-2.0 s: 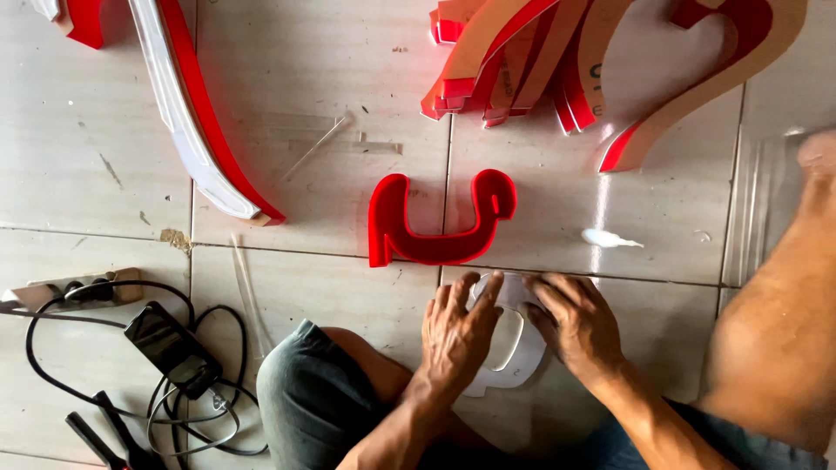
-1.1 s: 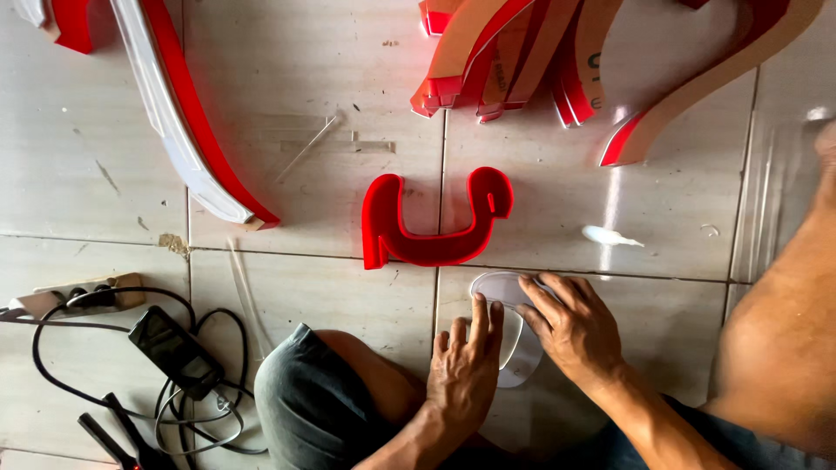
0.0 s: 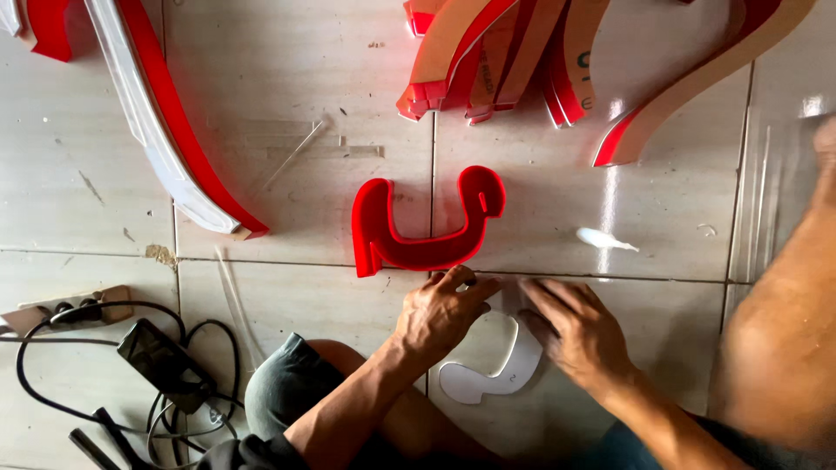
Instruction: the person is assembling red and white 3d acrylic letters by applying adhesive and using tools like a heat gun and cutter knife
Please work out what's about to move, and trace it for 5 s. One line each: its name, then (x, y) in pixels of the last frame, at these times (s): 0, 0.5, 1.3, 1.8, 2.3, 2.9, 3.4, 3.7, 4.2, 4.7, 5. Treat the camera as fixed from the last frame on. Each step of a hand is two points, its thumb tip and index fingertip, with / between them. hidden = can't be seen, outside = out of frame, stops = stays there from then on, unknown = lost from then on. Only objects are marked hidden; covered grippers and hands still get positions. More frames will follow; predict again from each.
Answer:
flat white acrylic letter: (526, 352) (534, 336) (534, 334) (534, 334) (535, 333) (535, 336) (532, 345) (531, 349) (536, 355) (532, 358) (530, 345)
small white glue bottle: (600, 240) (601, 247) (568, 292) (563, 287) (561, 287) (558, 285) (611, 241) (593, 246) (615, 267) (605, 270) (596, 253)
right hand: (536, 317)/(527, 284) (583, 256)/(579, 228) (576, 304)/(558, 284) (571, 295)/(553, 281) (568, 295)/(551, 282) (563, 292)/(543, 274) (600, 256)/(602, 227) (577, 255)/(584, 234) (598, 279)/(603, 253) (586, 281)/(592, 257) (582, 264)/(588, 241)

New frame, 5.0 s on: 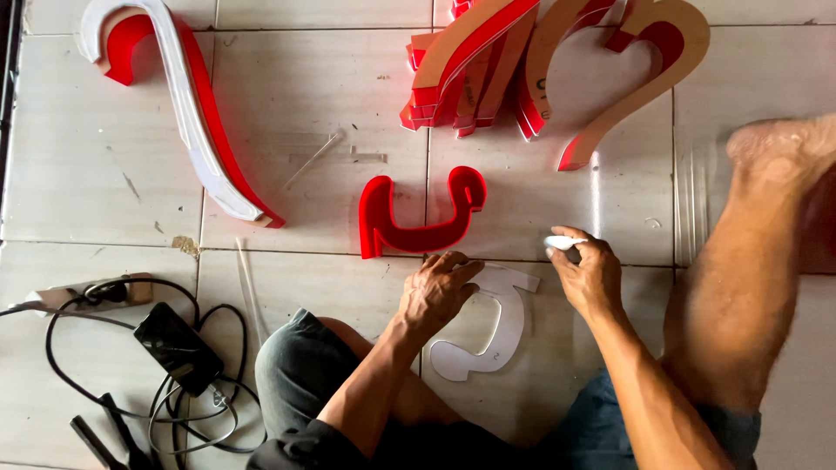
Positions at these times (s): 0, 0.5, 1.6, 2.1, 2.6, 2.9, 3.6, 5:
small white glue bottle: (563, 243) (566, 238) (461, 269) (500, 310) (482, 318) (465, 320) (475, 321) (482, 316)
silver and black cutter knife: hidden hidden (696, 365) (690, 338) (686, 318) (683, 302) (509, 280) (521, 289)
left hand: (475, 290)/(480, 269) (474, 289)/(481, 265) (462, 249)/(469, 242) (502, 284)/(514, 291) (488, 293)/(502, 298) (470, 294)/(477, 298) (479, 303)/(492, 311) (492, 311)/(492, 314)
right hand: (552, 254)/(556, 235) (556, 249)/(560, 230) outside (718, 334)/(698, 352) (792, 67)/outside (719, 248)/(726, 207) (527, 306)/(511, 281) (537, 308)/(519, 289)

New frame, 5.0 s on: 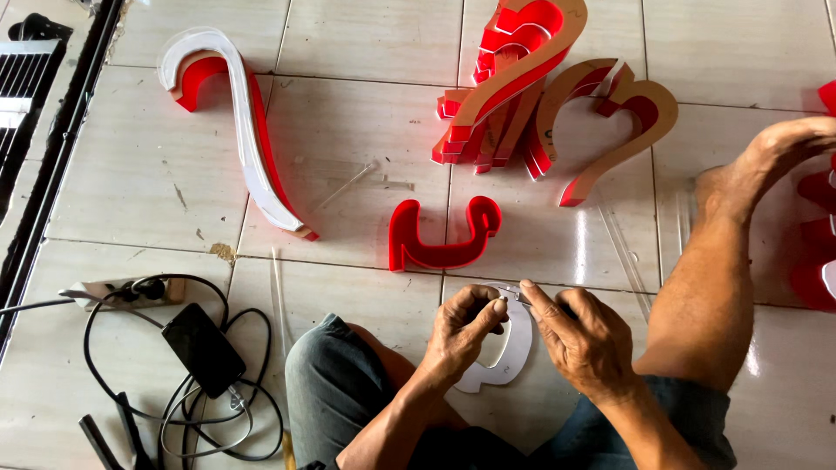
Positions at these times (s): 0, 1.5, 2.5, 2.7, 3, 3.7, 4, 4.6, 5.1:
small white glue bottle: (494, 311) (495, 307) (495, 306) (495, 307) (494, 306) (501, 316) (498, 303) (486, 265) (546, 243)
silver and black cutter knife: (522, 299) (522, 295) (521, 296) (522, 297) (519, 297) (568, 262) (580, 259) (578, 238) (578, 238)
left hand: (503, 305)/(502, 311) (499, 298)/(506, 306) (502, 306)/(498, 310) (502, 306)/(498, 309) (505, 305)/(495, 312) (509, 320)/(501, 319) (501, 306)/(505, 304) (492, 265)/(496, 260) (488, 293)/(497, 273)
right hand: (540, 305)/(526, 285) (535, 300)/(526, 279) (537, 303)/(527, 282) (538, 302)/(526, 282) (538, 301)/(525, 283) (586, 273)/(575, 251) (591, 274)/(587, 248) (551, 279)/(550, 242) (540, 250)/(544, 238)

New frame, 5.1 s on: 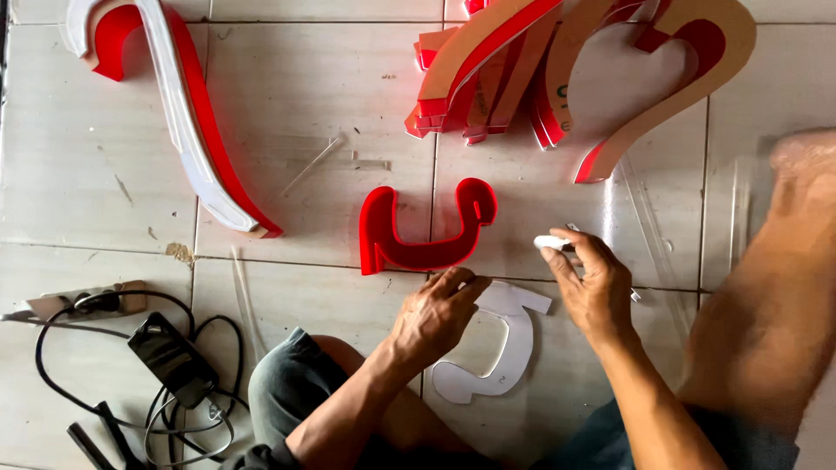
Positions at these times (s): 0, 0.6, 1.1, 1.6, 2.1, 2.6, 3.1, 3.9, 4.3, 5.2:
small white glue bottle: (553, 243) (573, 248) (549, 327) (544, 318) (542, 317) (532, 309) (521, 306) (537, 303) (581, 278) (551, 223)
right hand: (544, 252)/(550, 236) (559, 257)/(566, 239) (562, 349)/(552, 319) (552, 335)/(543, 310) (553, 336)/(542, 309) (543, 329)/(528, 303) (532, 318)/(519, 296) (566, 310)/(543, 299) (585, 294)/(586, 271) (513, 314)/(508, 286)

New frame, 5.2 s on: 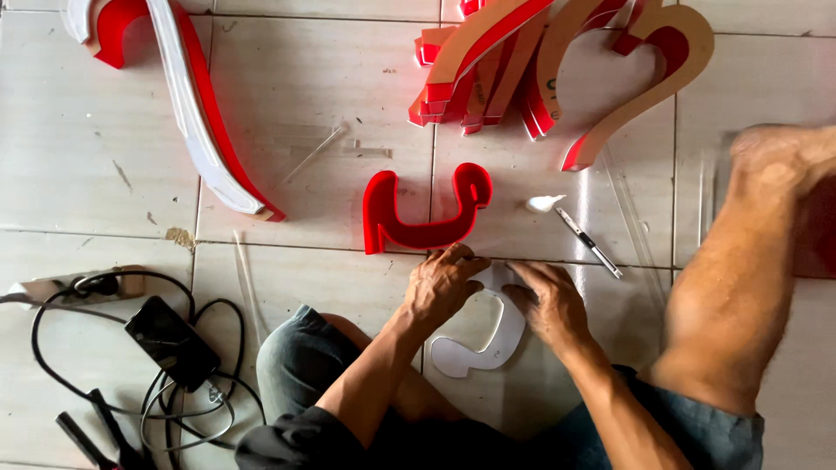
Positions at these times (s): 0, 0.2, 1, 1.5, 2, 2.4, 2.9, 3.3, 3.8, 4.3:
left hand: (479, 288)/(487, 265) (479, 287)/(487, 266) (461, 282)/(462, 269) (458, 280)/(461, 264) (465, 283)/(477, 269) (464, 284)/(475, 273) (470, 282)/(475, 269) stops

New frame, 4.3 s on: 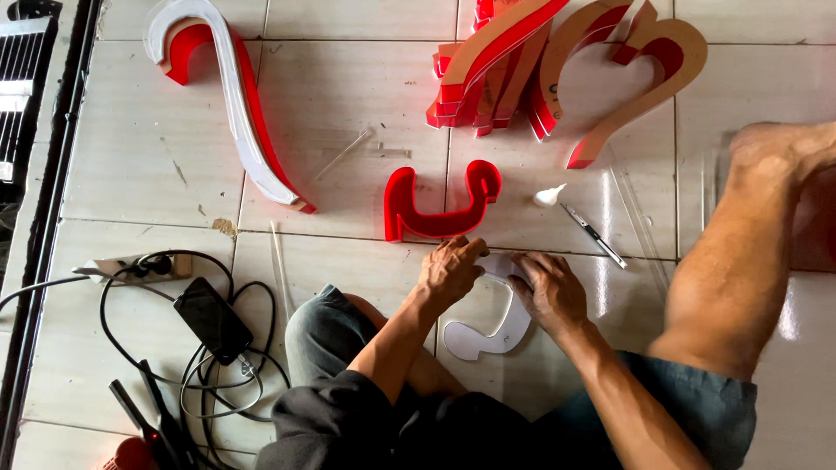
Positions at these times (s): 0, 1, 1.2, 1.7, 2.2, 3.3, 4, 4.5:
flat white acrylic letter: (519, 313) (519, 315) (519, 315) (518, 315) (519, 314) (521, 305) (495, 296) (495, 296)
left hand: (480, 271)/(483, 254) (481, 272)/(485, 254) (482, 272)/(485, 254) (481, 271)/(484, 255) (481, 271)/(484, 253) (482, 358)/(495, 327) (510, 422)/(535, 405) outside
right hand: (514, 285)/(512, 259) (515, 285)/(512, 259) (515, 284)/(513, 259) (516, 284)/(513, 258) (515, 281)/(512, 255) (535, 291)/(535, 263) (640, 279)/(646, 255) (644, 256)/(670, 229)

